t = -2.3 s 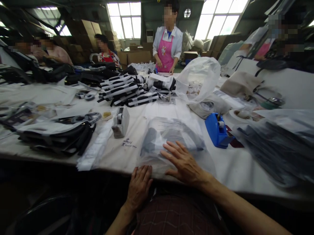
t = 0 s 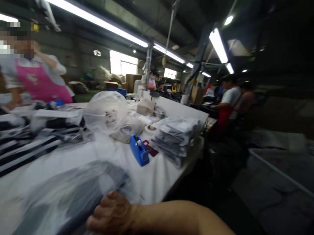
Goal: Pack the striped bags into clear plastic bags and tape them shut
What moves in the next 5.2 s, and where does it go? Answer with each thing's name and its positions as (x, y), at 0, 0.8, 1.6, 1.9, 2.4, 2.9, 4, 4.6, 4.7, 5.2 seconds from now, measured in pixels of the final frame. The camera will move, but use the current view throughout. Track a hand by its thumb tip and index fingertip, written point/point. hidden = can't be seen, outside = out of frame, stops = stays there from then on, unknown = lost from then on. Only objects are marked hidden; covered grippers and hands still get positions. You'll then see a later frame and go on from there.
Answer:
black handbag with white wrapping: (74, 199) (66, 217) (80, 205) (80, 204) (80, 204) (80, 202) (81, 200) (79, 200) (82, 198) (78, 200)
clear plastic packing bag: (76, 196) (69, 218) (83, 209) (85, 207) (81, 208) (81, 201) (82, 201) (80, 201) (83, 199) (79, 201)
right hand: (96, 225)/(95, 222) (139, 208)/(134, 195) (140, 200)/(140, 189) (144, 194)/(139, 190) (118, 216)/(114, 217) (129, 190)/(130, 189) (129, 183)/(133, 183) (128, 180)/(133, 182) stops

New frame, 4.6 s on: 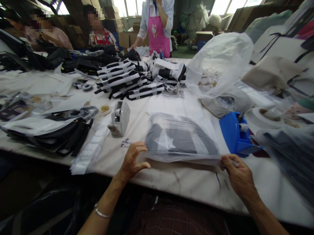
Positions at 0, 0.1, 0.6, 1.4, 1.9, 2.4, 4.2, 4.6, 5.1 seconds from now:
piece of clear tape: hidden hidden hidden hidden hidden hidden (257, 138) (260, 148) (260, 150)
left hand: (151, 162)/(147, 151) (151, 162)/(149, 159) (148, 155)/(148, 158) (149, 140)/(146, 141) (160, 152)/(161, 145) (158, 140)/(155, 143) (175, 160)/(181, 148) stops
right hand: (222, 156)/(224, 160) (223, 157)/(224, 160) (226, 158)/(226, 160) (213, 152)/(214, 157) (213, 152)/(214, 158) (216, 152)/(218, 156) (261, 139)/(255, 143) (264, 148)/(260, 147) (258, 150)/(269, 151)

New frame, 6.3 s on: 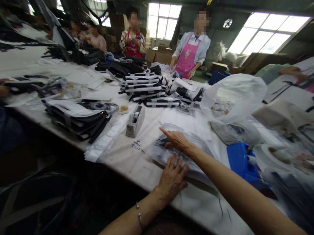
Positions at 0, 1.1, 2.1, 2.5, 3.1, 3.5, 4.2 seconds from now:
black handbag with white wrapping: (183, 151) (183, 154) (189, 151) (222, 146) outside outside outside
clear plastic packing bag: (183, 151) (184, 153) (192, 150) (226, 148) outside outside outside
right hand: (166, 146)/(161, 128) (200, 160)/(198, 150) (182, 170)/(185, 152) (269, 150)/(263, 146) outside outside outside

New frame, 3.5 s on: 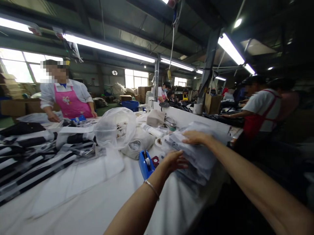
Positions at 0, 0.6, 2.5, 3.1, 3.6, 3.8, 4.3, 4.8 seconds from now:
black handbag with white wrapping: (190, 147) (190, 142) hidden (175, 145) stops
clear plastic packing bag: (190, 146) (189, 140) hidden (174, 143) stops
left hand: (182, 146)/(182, 149) (134, 209)/(135, 211) (42, 223)/(76, 203) unknown
right hand: (183, 138)/(181, 131) (180, 136)/(182, 135) (44, 133)/(53, 135) unknown

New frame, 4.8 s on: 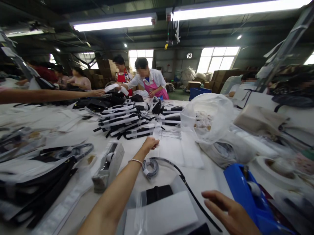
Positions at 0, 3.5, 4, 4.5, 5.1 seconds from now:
black handbag with white wrapping and coiled strap: (164, 214) (164, 214) (164, 214) (169, 232) (170, 231)
narrow clear plastic strip: hidden (171, 179) outside outside outside
left hand: (161, 142)/(159, 144) (168, 164)/(167, 169) (193, 211)/(196, 216) outside outside
right hand: (205, 199)/(202, 194) outside outside outside outside

